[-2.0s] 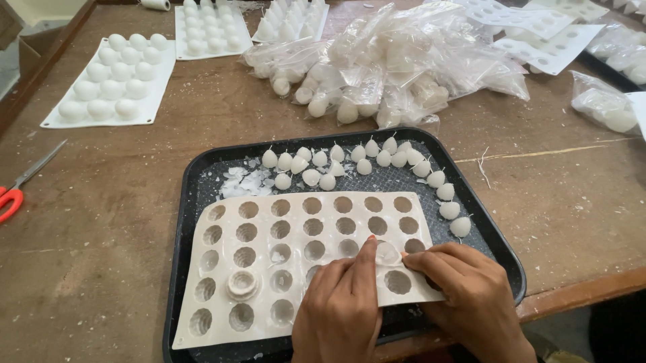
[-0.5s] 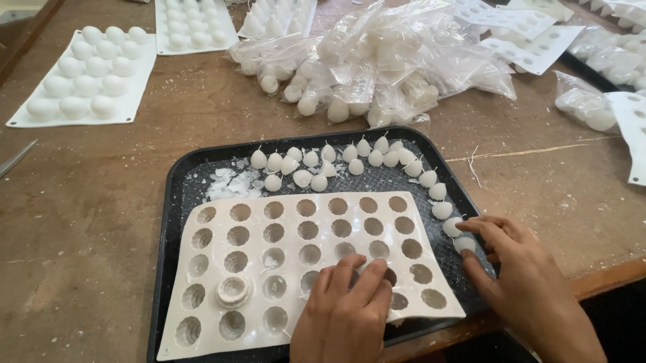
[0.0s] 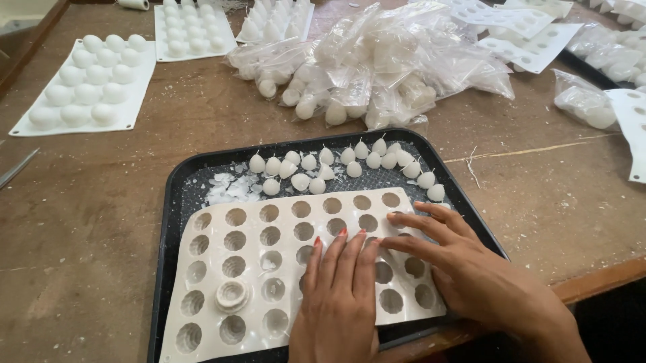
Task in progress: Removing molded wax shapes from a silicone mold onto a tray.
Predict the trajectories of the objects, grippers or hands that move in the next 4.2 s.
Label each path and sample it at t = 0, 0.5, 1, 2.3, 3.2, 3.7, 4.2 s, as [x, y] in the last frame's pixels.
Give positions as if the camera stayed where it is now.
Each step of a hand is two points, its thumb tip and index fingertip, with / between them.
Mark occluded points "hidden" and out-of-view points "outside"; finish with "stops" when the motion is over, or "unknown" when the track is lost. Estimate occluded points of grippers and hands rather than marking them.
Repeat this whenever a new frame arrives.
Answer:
white pinecone wax candle: [372, 249] [372, 249] [373, 242] [371, 238] [371, 228] [373, 228] [469, 225]
left hand: [359, 293]/[367, 247] [360, 271]/[360, 246] [359, 264]/[358, 238] [358, 260]/[353, 237] [368, 269]/[366, 247] [372, 277]/[371, 254] [377, 289]/[375, 253]
right hand: [436, 268]/[385, 240] [404, 275]/[374, 243] [389, 262]/[386, 237] [388, 264]/[398, 242] [418, 263]/[394, 233] [395, 242]/[382, 211] [469, 232]/[472, 216]

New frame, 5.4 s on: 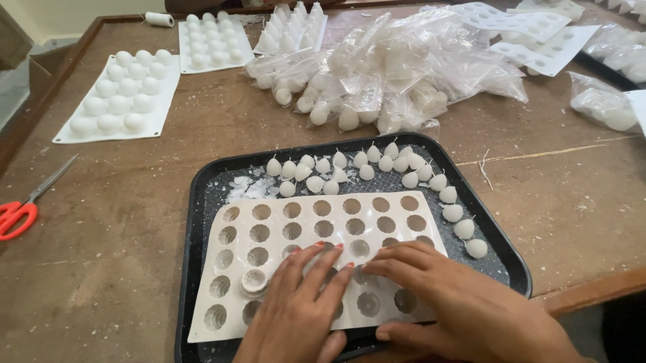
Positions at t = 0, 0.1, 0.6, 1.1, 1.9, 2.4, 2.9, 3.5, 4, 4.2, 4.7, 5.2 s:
white pinecone wax candle: [368, 304] [368, 304] [368, 304] [369, 267] [375, 280] [414, 253] [393, 174] [385, 180] stops
left hand: [338, 336]/[346, 265] [341, 332]/[353, 267] [355, 298]/[357, 281] [362, 293]/[357, 285] [362, 303]/[359, 292] [363, 302]/[365, 285] [369, 310]/[373, 291] [371, 316]/[371, 303] [354, 296]/[362, 263] [350, 291]/[360, 254] [354, 275]/[354, 251] [349, 276]/[349, 251]
right hand: [386, 320]/[373, 274] [388, 335]/[370, 275] [385, 314]/[382, 272] [386, 301]/[396, 268] [394, 324]/[395, 274] [416, 270]/[407, 258] [397, 181]/[392, 169] [406, 285]/[381, 260] [402, 307]/[381, 264] [416, 306]/[381, 256] [393, 302]/[387, 250] [393, 298]/[389, 252]

